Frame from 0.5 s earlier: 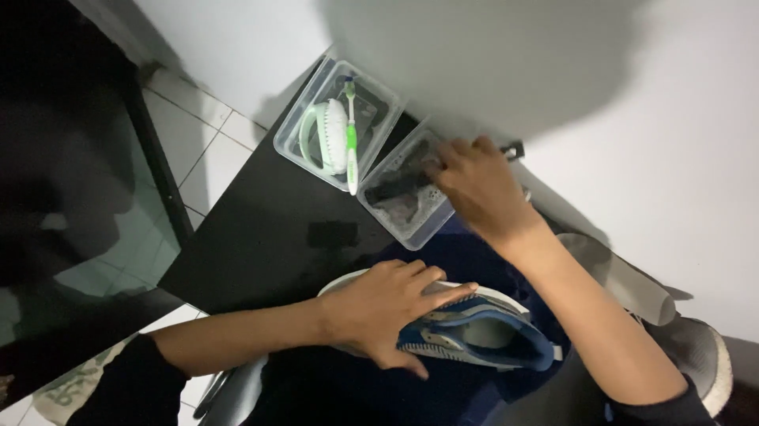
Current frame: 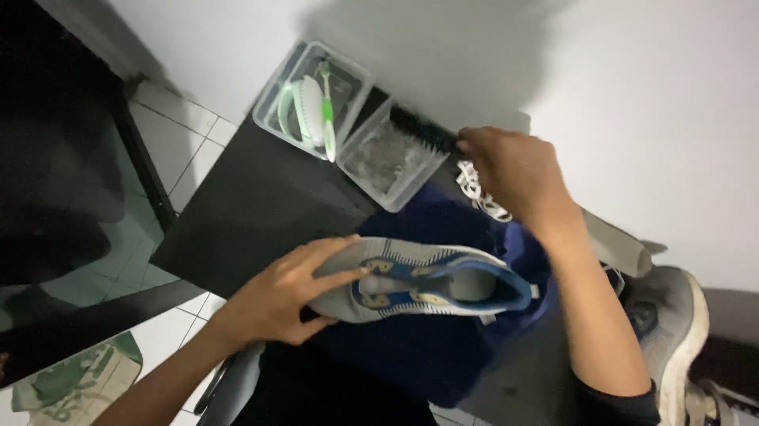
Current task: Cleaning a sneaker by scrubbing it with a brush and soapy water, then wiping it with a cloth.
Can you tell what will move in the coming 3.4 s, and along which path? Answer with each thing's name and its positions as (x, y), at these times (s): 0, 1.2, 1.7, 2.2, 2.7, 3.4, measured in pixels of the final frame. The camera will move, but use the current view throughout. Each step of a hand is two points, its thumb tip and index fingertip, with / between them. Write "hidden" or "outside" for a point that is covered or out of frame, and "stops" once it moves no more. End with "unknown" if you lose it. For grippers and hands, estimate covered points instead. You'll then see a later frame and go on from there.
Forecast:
gray and blue unlaced sneaker: (415, 282) (477, 295) (487, 290) (466, 269) (459, 267) (424, 278)
black scrubbing brush: (445, 140) (591, 298) (529, 282) (502, 255) (509, 247) (487, 239)
left hand: (335, 324)/(368, 271) (588, 216)/(539, 211) (522, 284)/(502, 210) (488, 270)/(508, 209) (483, 231)/(491, 206) (467, 209)/(479, 206)
right hand: (467, 148)/(458, 147) (544, 320)/(586, 310) (516, 323)/(534, 291) (488, 294)/(501, 270) (488, 282)/(496, 261) (482, 273)/(500, 242)

